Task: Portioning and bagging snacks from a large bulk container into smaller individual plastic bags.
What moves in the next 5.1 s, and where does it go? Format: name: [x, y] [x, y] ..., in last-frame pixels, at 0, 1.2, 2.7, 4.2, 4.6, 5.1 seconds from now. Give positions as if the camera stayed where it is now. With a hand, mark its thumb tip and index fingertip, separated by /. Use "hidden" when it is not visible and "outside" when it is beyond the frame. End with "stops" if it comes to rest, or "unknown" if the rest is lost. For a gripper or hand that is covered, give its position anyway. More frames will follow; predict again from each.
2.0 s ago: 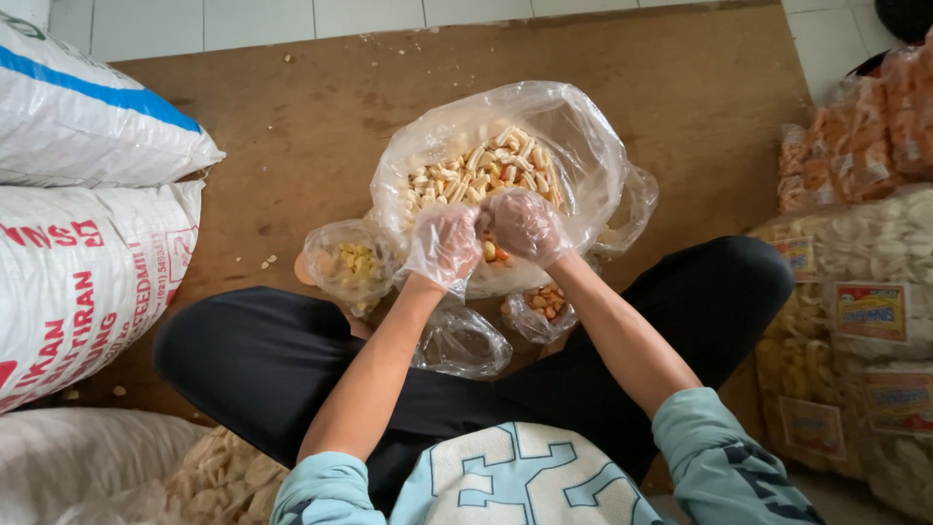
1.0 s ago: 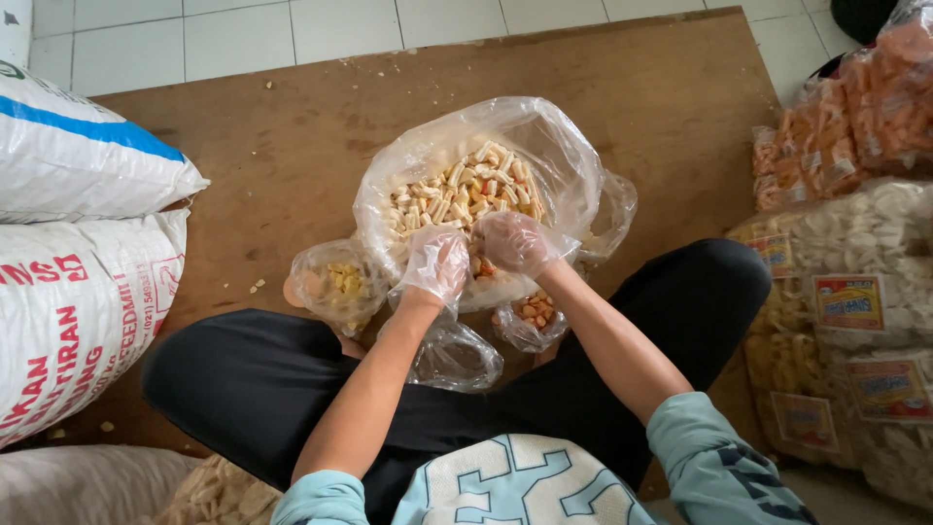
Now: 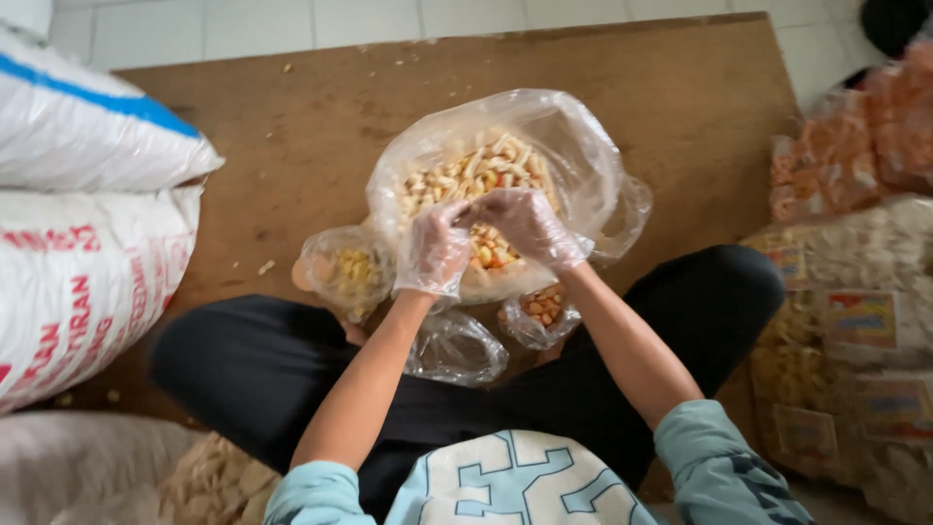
pale snack pieces: [472, 213] [460, 194] hidden hidden hidden hidden
pale snack pieces: hidden hidden hidden [461, 205] [469, 200] [504, 198]
left hand: [475, 214]/[469, 204] [472, 209]/[461, 200] [463, 227]/[462, 216] [461, 210]/[458, 193] [476, 201]/[468, 198] [521, 203]/[513, 186]
right hand: [467, 222]/[465, 213] [461, 206]/[467, 191] [504, 213]/[497, 200] [462, 218]/[455, 197] [467, 213]/[466, 199] [507, 207]/[506, 199]

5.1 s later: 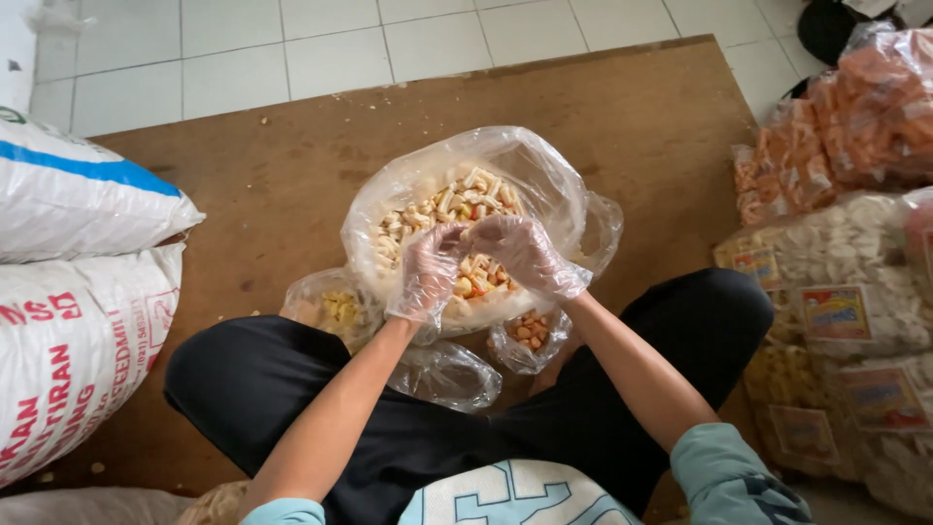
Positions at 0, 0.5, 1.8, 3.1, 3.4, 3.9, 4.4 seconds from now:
pale snack pieces: [465, 238] [569, 216] hidden hidden hidden hidden hidden
pale snack pieces: hidden hidden hidden hidden [447, 239] [451, 237] [486, 229]
left hand: [483, 241]/[473, 225] [586, 226]/[578, 213] [530, 195]/[531, 189] [424, 255]/[428, 255] [453, 250]/[450, 246] [459, 241]/[452, 239] [490, 236]/[484, 228]
right hand: [468, 246]/[466, 238] [571, 222]/[571, 212] [598, 195]/[592, 192] [468, 240]/[460, 228] [443, 241]/[449, 223] [451, 249]/[457, 234] [475, 243]/[482, 228]

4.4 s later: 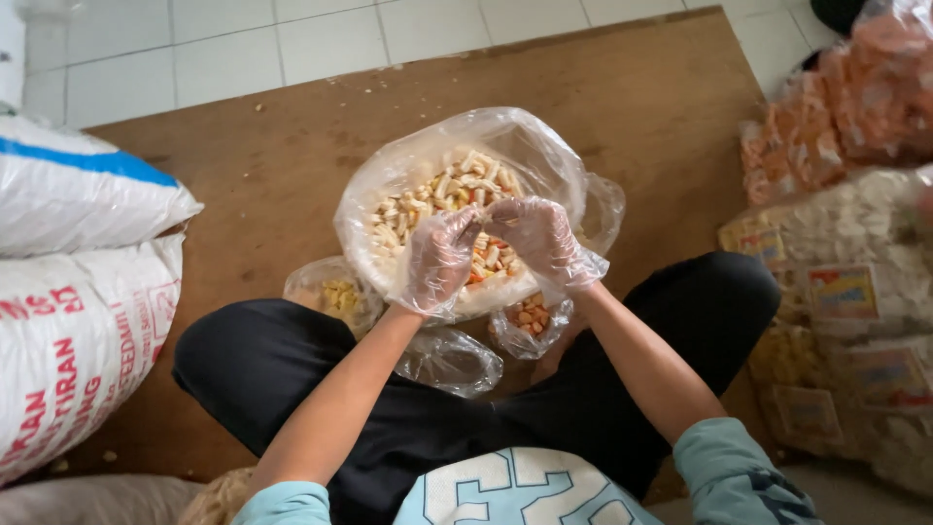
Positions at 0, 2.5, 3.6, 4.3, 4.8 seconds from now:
left hand: [487, 221]/[480, 214] [420, 253]/[423, 260] [439, 223]/[433, 215] [451, 228]/[438, 219] [456, 219]/[446, 211]
right hand: [472, 229]/[479, 213] [464, 230]/[464, 224] [434, 233]/[434, 217] [426, 231]/[435, 217] [434, 225]/[439, 215]

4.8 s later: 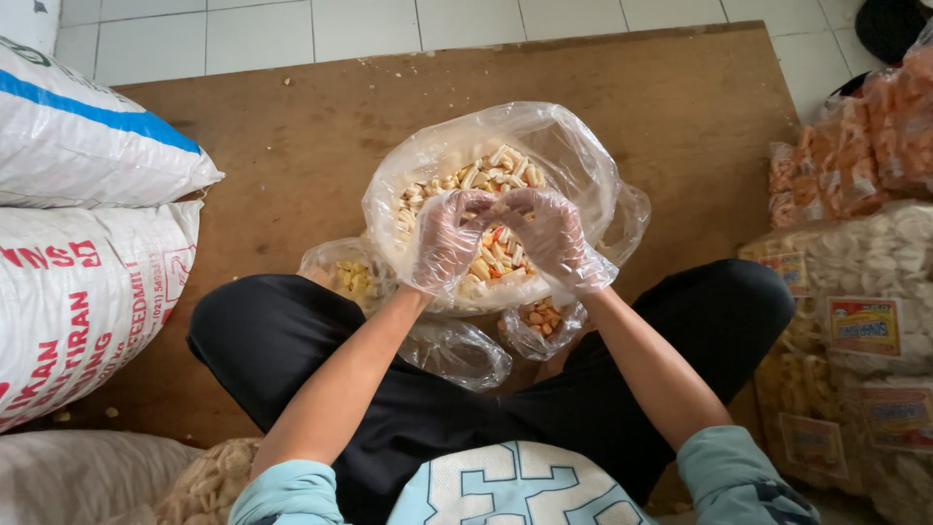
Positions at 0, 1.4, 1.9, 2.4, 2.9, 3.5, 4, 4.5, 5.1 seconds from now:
pale snack pieces: [496, 206] [666, 178] hidden hidden hidden hidden hidden hidden hidden
pale snack pieces: hidden hidden hidden hidden hidden [472, 206] [481, 200] [490, 203] [510, 204]
left hand: [506, 210]/[498, 201] [659, 189]/[659, 186] [593, 195]/[594, 186] [451, 239]/[453, 238] [452, 242]/[452, 251] [486, 215]/[482, 209] [490, 208]/[480, 199] [500, 207]/[487, 198] [525, 210]/[516, 204]
right hand: [487, 213]/[492, 205] [727, 187]/[691, 174] [650, 176]/[648, 172] [489, 227]/[492, 208] [510, 222]/[511, 228] [461, 222]/[460, 203] [503, 209]/[481, 195] [501, 217]/[493, 206] [505, 217]/[512, 206]

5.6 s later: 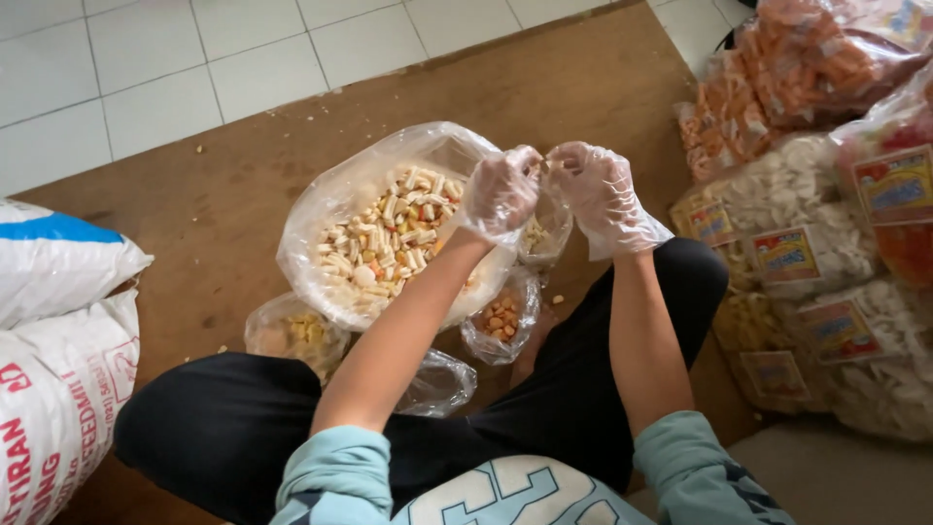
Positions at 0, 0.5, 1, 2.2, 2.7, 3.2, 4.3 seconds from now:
left hand: [540, 175]/[539, 178] [548, 163]/[551, 159] [440, 160]/[445, 150] [374, 272]/[373, 249] [378, 278]/[375, 277] [378, 284]/[376, 292] [364, 251]/[355, 239]
right hand: [546, 173]/[549, 157] [561, 172]/[557, 155] [516, 169]/[514, 164] [388, 269]/[412, 267] [420, 226]/[404, 237] [383, 249]/[383, 214] [353, 269]/[342, 244]

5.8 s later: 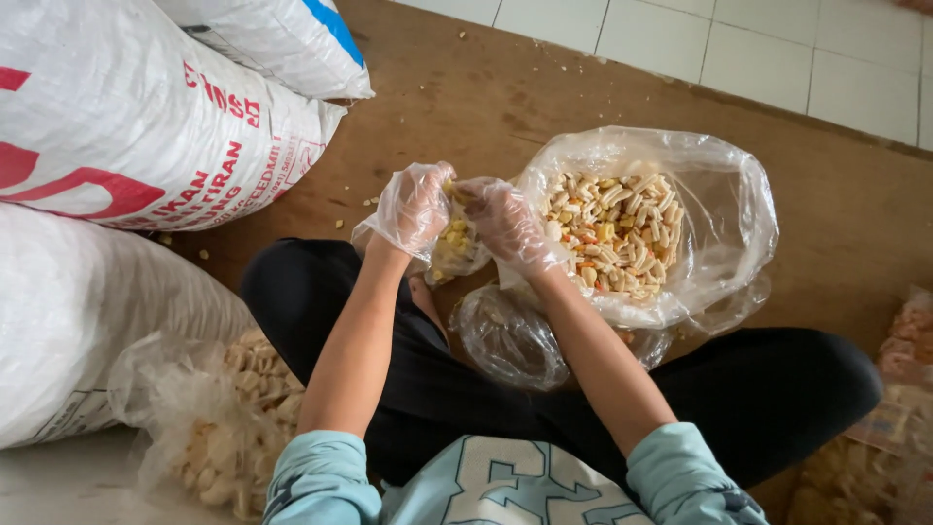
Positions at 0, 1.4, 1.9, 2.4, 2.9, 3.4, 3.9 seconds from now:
yellow snack pieces: hidden hidden hidden [642, 222] [619, 205] [491, 191] hidden
left hand: [453, 184]/[451, 170] [600, 213]/[597, 218] [587, 224]/[587, 220] [611, 215]/[607, 218] [616, 221]/[623, 202] [500, 188]/[496, 186] [450, 180]/[461, 168]
right hand: [464, 203]/[452, 180] [633, 232]/[626, 219] [626, 250]/[625, 248] [634, 225]/[634, 226] [612, 225]/[615, 212] [523, 213]/[519, 201] [487, 190]/[491, 192]

